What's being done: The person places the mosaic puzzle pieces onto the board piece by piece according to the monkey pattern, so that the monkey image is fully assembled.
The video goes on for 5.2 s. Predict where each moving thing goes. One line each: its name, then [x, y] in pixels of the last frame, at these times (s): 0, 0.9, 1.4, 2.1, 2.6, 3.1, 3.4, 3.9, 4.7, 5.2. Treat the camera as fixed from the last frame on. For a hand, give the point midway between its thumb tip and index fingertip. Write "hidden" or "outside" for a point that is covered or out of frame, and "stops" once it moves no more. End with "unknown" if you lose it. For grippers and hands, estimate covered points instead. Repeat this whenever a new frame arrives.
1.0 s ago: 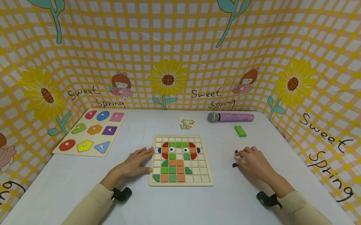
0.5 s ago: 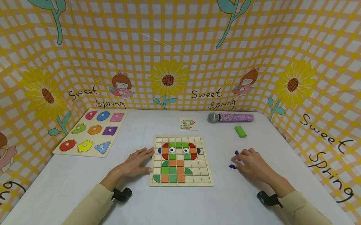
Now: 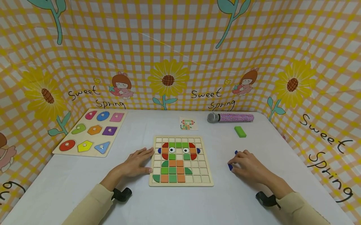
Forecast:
dark blue semicircle puzzle piece: [230, 167] [196, 165] [170, 169] [158, 169] [157, 170] stops
right hand: [239, 167] [205, 166] [179, 169] [167, 169] [167, 170] [166, 173] [172, 170] [213, 159] [245, 159] [246, 153]

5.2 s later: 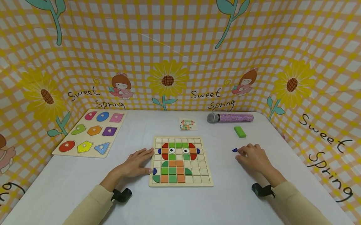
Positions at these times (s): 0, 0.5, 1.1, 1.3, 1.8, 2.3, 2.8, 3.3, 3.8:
dark blue semicircle puzzle piece: [235, 150] [234, 148] [229, 148] [220, 151] [193, 160] [169, 162] [159, 162] [157, 163] [156, 164]
right hand: [246, 153] [242, 148] [237, 149] [229, 152] [202, 160] [178, 163] [167, 162] [166, 163] [168, 166]

